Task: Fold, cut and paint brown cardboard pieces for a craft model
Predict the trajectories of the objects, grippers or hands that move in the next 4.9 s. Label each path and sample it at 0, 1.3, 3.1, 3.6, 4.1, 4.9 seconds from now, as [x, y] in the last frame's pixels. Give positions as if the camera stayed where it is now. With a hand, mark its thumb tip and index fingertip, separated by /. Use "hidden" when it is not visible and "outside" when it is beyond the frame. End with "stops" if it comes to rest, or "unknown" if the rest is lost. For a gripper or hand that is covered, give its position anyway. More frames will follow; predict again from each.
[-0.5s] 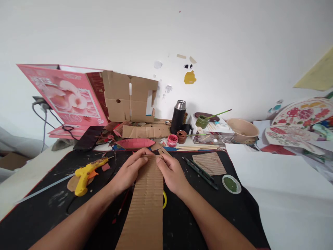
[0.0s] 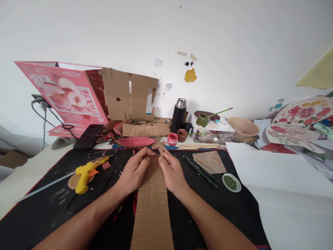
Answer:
long brown corrugated cardboard strip: [153, 198] [154, 140] [153, 140] [114, 190] [125, 177] [140, 132]
left hand: [152, 157]/[154, 157] [157, 157]/[157, 152] [155, 159]/[154, 155] [140, 156]/[147, 155] [145, 150]/[150, 152] [134, 140]/[131, 150]
right hand: [158, 157]/[162, 166] [159, 150]/[158, 159] [156, 157]/[156, 158] [157, 153]/[152, 157] [159, 152]/[157, 162] [156, 153]/[156, 161]

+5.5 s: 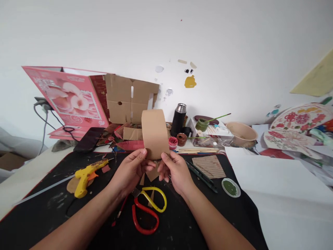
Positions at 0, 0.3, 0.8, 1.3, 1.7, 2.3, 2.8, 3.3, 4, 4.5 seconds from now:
long brown corrugated cardboard strip: [155, 130] [158, 130] [160, 129] [160, 128] [178, 137] [166, 141] [158, 134] [156, 142] [157, 133] [159, 149]
left hand: [150, 153]/[148, 154] [149, 150]/[149, 154] [151, 152]/[149, 153] [150, 154]/[147, 157] [153, 167]/[159, 163] [155, 164]/[152, 167] [157, 159]/[153, 161] [155, 160]/[153, 163] [155, 160]/[152, 162] [156, 161]/[150, 166]
right hand: [162, 152]/[160, 159] [163, 152]/[158, 160] [162, 152]/[157, 160] [160, 153]/[155, 161] [160, 157]/[153, 161] [157, 158]/[159, 168] [154, 159]/[156, 164] [154, 162]/[155, 165] [155, 160]/[156, 166] [155, 159]/[156, 167]

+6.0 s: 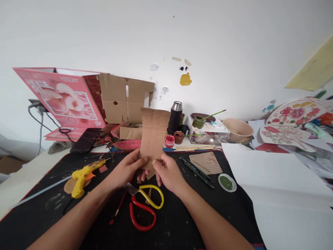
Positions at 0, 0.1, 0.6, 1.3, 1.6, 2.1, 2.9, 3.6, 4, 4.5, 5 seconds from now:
long brown corrugated cardboard strip: [153, 135] [153, 137] [146, 158] [146, 160] [155, 136] [148, 141] [150, 139] [149, 148] [151, 143] [150, 146] [150, 146]
left hand: [152, 158]/[149, 160] [152, 158]/[149, 161] [153, 161]/[149, 165] [152, 163]/[147, 170] [153, 157]/[152, 159] [154, 159]/[150, 158] [152, 157]/[151, 157] [153, 160]/[151, 161] [152, 158]/[151, 157] [152, 159]/[150, 157] [151, 156]/[150, 155]

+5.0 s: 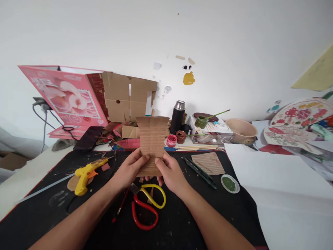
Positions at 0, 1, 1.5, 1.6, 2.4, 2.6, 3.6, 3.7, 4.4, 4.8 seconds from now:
long brown corrugated cardboard strip: [152, 145] [154, 148] [154, 148] [154, 147] [153, 151] [154, 150] [153, 156] stops

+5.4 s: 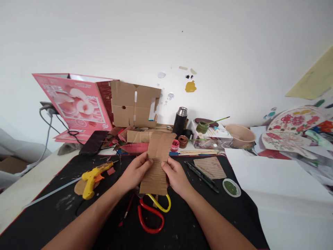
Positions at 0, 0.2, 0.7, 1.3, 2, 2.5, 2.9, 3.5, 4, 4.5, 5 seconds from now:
long brown corrugated cardboard strip: [157, 162] [157, 162] [157, 163] [157, 164] [156, 164] [156, 166] [158, 167] [152, 163] [156, 154] [157, 164] [156, 156]
left hand: [157, 159]/[158, 159] [156, 159]/[158, 160] [157, 158]/[158, 159] [157, 158]/[158, 158] [157, 161]/[157, 158] [157, 162]/[158, 157] [159, 159]/[159, 155] [150, 151]/[149, 148] [159, 158]/[156, 155] [161, 163]/[159, 158] [160, 157]/[155, 158]

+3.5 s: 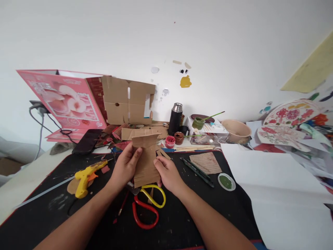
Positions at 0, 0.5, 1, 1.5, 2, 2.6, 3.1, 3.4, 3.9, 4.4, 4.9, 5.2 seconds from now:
long brown corrugated cardboard strip: [146, 160] [150, 151] [151, 161] [150, 153] [147, 142] [156, 133] [155, 138] [150, 142] [152, 147] [153, 154] [147, 156] [147, 154]
left hand: [143, 147]/[143, 145] [152, 154]/[151, 151] [154, 159]/[153, 155] [154, 153]/[149, 155] [136, 151]/[118, 131] [148, 157]/[146, 146] [155, 160]/[147, 137] [151, 156]/[143, 135] [145, 150]/[147, 139] [148, 151]/[148, 140] [142, 146]/[144, 137] [142, 148]/[144, 135]
right hand: [151, 158]/[154, 168] [153, 157]/[155, 163] [151, 159]/[152, 163] [153, 155]/[154, 163] [160, 155]/[162, 161] [168, 149]/[163, 151] [165, 151]/[161, 152] [162, 153]/[158, 148] [161, 154]/[158, 154] [160, 154]/[157, 157] [158, 158]/[158, 165] [157, 159]/[155, 164]

